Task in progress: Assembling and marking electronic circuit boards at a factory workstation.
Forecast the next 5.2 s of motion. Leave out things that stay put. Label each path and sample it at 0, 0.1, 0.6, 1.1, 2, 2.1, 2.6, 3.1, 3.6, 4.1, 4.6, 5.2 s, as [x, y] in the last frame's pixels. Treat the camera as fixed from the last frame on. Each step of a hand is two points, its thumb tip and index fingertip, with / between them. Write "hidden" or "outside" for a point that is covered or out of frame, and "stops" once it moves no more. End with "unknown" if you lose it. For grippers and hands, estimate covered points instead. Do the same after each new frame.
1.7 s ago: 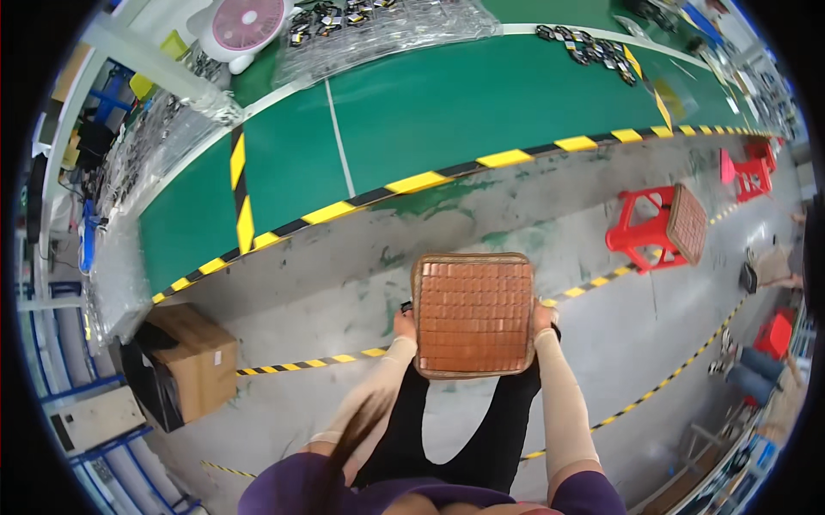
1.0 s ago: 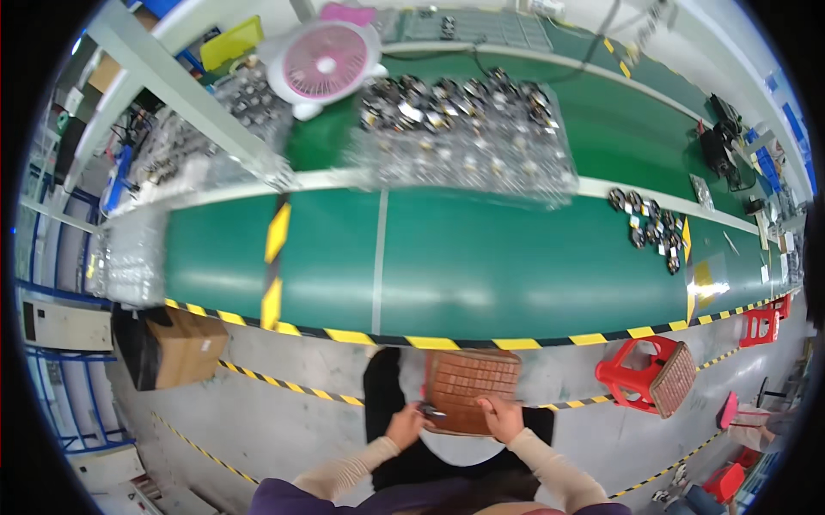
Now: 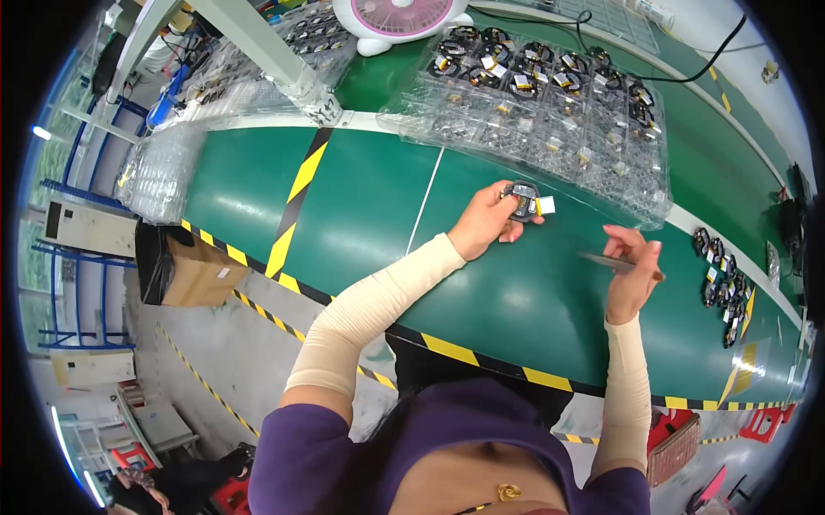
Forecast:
round black circuit board with battery: [522, 201] [524, 210] [538, 226] stops
metal tweezers with yellow end: [619, 265] [604, 260] [576, 246] [572, 256] [571, 248] [573, 247] [576, 244] [577, 246] [582, 248] [582, 249] [583, 244] [534, 278]
left hand: [516, 195]/[530, 192] [519, 204]/[534, 202] [529, 225]/[544, 223] [528, 219]/[540, 220] [531, 223]/[543, 223] [531, 226]/[545, 224] [533, 223]/[546, 221] [534, 226]/[548, 220] [534, 231]/[548, 222] [533, 232]/[549, 225] [534, 225]/[548, 219] [532, 213]/[549, 220]
right hand: [650, 239]/[610, 229] [648, 241]/[599, 235] [574, 241]/[565, 230] [563, 251]/[559, 237] [574, 243]/[563, 232] [579, 239]/[565, 233] [576, 242]/[570, 229] [578, 241]/[572, 228] [583, 241]/[575, 228] [582, 241]/[574, 228] [583, 237]/[582, 223] [529, 275]/[522, 280]

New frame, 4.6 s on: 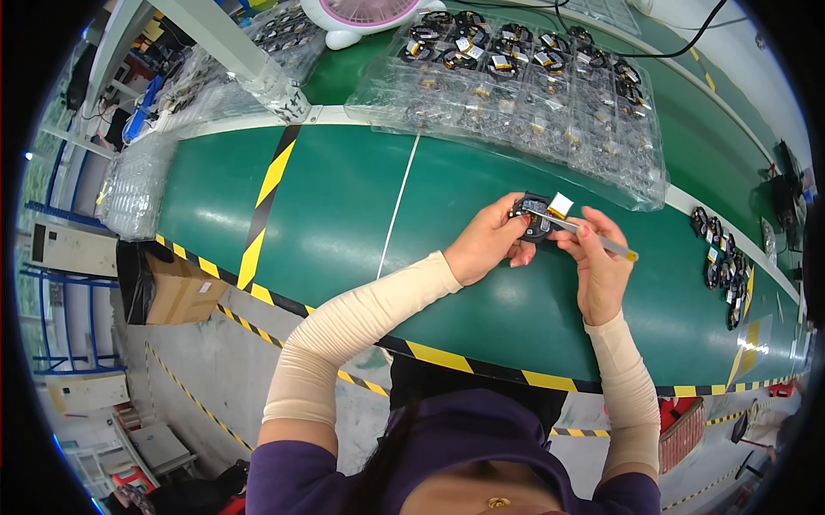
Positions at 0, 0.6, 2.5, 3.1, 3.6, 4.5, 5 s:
round black circuit board with battery: [534, 218] [531, 216] [696, 249] stops
metal tweezers with yellow end: [583, 233] [530, 273] [620, 223] [602, 216] [585, 234] [553, 247] [555, 231]
round black circuit board with battery: hidden hidden hidden hidden hidden [516, 49] [522, 171]
right hand: [583, 225]/[579, 210] [525, 270]/[518, 276] [613, 217]/[617, 219] [597, 212]/[600, 216] [583, 232]/[585, 229] [543, 254]/[550, 248] [549, 240]/[555, 234]

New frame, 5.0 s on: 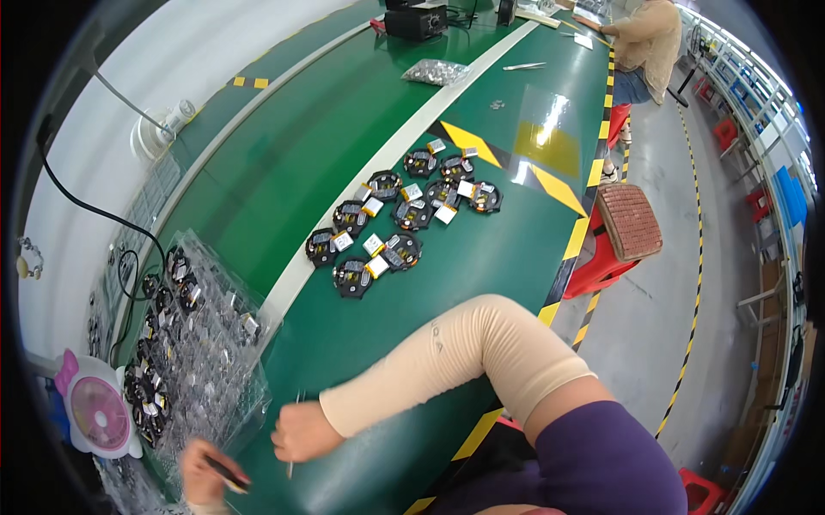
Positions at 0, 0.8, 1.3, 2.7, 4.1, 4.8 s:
metal tweezers with yellow end: [294, 435] [277, 411] hidden [306, 413] stops
round black circuit board with battery: [227, 473] [296, 491] hidden [302, 484] stops
left hand: [206, 465]/[204, 452] [289, 483]/[302, 476] [292, 479]/[303, 469] [297, 478]/[311, 464] [299, 482]/[310, 473] [299, 481]/[311, 473]
right hand: [298, 449]/[294, 441] [288, 435]/[283, 419] outside outside outside outside

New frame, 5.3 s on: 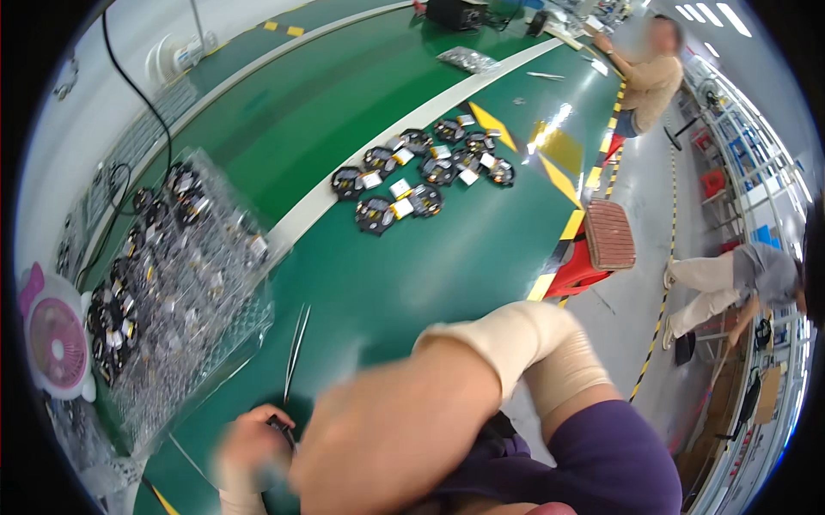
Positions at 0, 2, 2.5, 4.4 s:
right hand: [357, 500]/[341, 484] [305, 362]/[297, 349] [305, 363]/[299, 349] unknown

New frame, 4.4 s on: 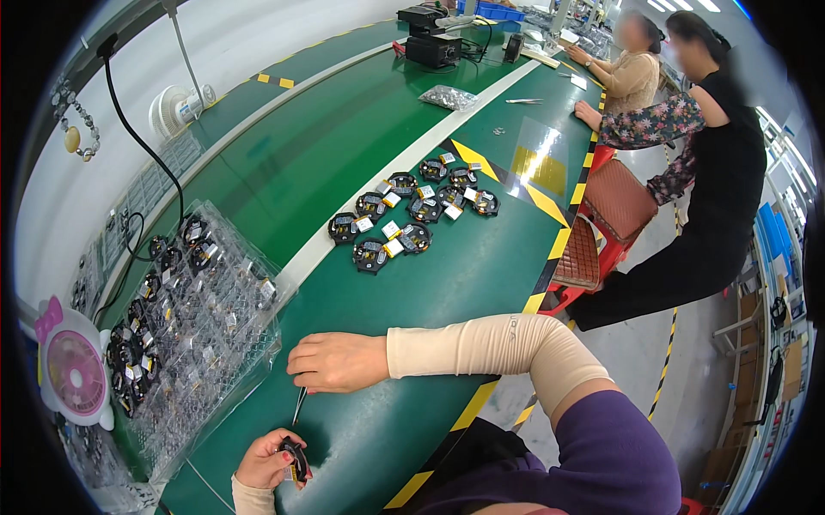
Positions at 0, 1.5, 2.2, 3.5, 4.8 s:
metal tweezers with yellow end: hidden [299, 341] [311, 439] [313, 430] [313, 429]
round black circuit board with battery: hidden [313, 435] [267, 408] [274, 414] [273, 415]

